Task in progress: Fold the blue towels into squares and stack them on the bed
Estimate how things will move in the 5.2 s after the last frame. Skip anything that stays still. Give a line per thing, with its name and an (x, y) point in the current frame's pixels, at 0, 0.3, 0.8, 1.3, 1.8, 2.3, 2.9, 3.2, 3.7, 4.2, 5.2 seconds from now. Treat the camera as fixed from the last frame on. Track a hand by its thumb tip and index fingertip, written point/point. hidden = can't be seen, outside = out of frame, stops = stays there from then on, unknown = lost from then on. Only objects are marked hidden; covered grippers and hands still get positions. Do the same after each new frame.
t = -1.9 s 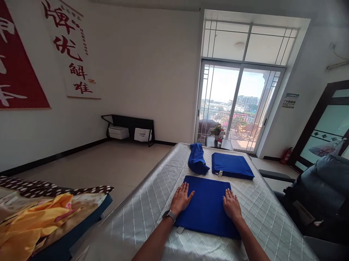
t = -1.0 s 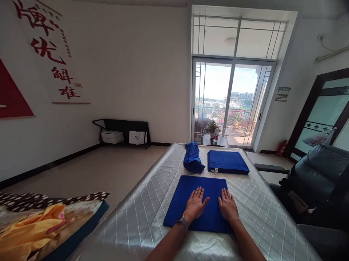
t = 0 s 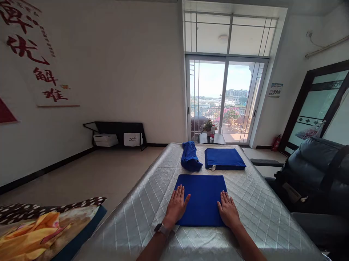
left hand: (190, 197)/(185, 187) (219, 206)/(217, 194) (182, 210)/(177, 198) (195, 212)/(189, 198) (205, 216)/(199, 202) (184, 218)/(176, 204) (184, 219)/(174, 204) (197, 213)/(192, 200) (211, 203)/(204, 192) (186, 204)/(180, 194) (206, 196)/(199, 187)
right hand: (218, 203)/(221, 193) (219, 203)/(221, 194) (219, 203)/(221, 193) (220, 215)/(222, 203) (219, 215)/(222, 203) (220, 216)/(221, 203) (218, 204)/(221, 194) stops

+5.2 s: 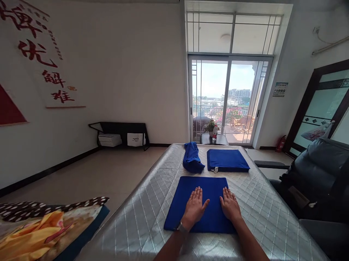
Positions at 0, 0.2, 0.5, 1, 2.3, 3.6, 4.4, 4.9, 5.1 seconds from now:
left hand: (208, 200)/(201, 190) (222, 200)/(218, 189) (200, 193)/(194, 185) (187, 192)/(181, 185) (223, 189)/(220, 181) (212, 184)/(207, 177) (189, 189)/(183, 182) stops
right hand: (221, 199)/(223, 189) (222, 199)/(223, 190) (222, 199)/(224, 190) (221, 197)/(224, 188) (219, 187)/(220, 179) (218, 187)/(220, 180) (218, 187)/(220, 180) (219, 194)/(222, 186) (219, 195)/(222, 187)

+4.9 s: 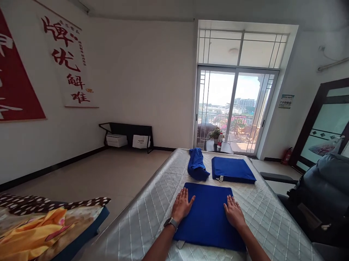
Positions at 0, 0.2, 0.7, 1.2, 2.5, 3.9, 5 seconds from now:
left hand: (195, 197)/(187, 189) (193, 195)/(187, 189) (223, 207)/(220, 198) (194, 205)/(187, 195) (204, 218)/(199, 204) (201, 232)/(195, 215) (195, 234)/(185, 217)
right hand: (225, 205)/(228, 197) (225, 206)/(228, 197) (226, 206)/(228, 197) (225, 205)/(228, 196) (226, 219)/(229, 207) (228, 235)/(232, 220) (225, 220)/(230, 208)

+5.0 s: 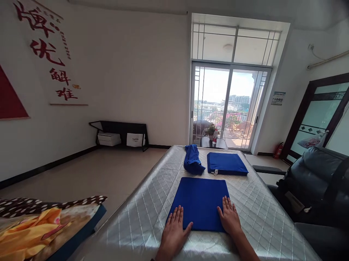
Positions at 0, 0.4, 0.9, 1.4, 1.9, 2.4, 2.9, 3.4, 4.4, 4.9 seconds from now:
left hand: (191, 221)/(181, 208) (221, 211)/(216, 199) (187, 207)/(182, 196) (188, 207)/(181, 196) (202, 195)/(195, 189) (204, 194)/(201, 186) (190, 193)/(184, 185) (189, 193)/(185, 185) (219, 187)/(217, 182) (188, 185)/(185, 179)
right hand: (219, 208)/(223, 198) (220, 209)/(223, 199) (219, 208)/(223, 198) (219, 199)/(222, 191) (219, 197)/(222, 190) (220, 197)/(222, 189) (219, 197)/(222, 189) (217, 186)/(220, 180) stops

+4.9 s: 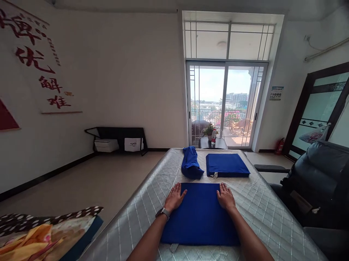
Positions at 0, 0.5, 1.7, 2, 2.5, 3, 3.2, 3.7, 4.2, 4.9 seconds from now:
flat square blue towel: (200, 211) (200, 212) (203, 207) (220, 225) (229, 187) (226, 152) (226, 161) stops
left hand: (185, 191)/(182, 185) (169, 241)/(169, 238) (165, 231)/(169, 230) (166, 221)/(175, 211) (204, 155)/(205, 157) (212, 159)/(214, 159) (211, 169)/(213, 169) (212, 172)/(213, 172) (219, 175)/(221, 168) (193, 167)/(192, 165)
right hand: (218, 191)/(221, 183) (229, 230)/(223, 232) (243, 224)/(237, 220) (273, 219)/(265, 207) (253, 158)/(252, 159) (247, 157)/(246, 157) (245, 168)/(243, 168) (246, 172)/(246, 172) (233, 172)/(231, 167) (233, 174)/(232, 167)

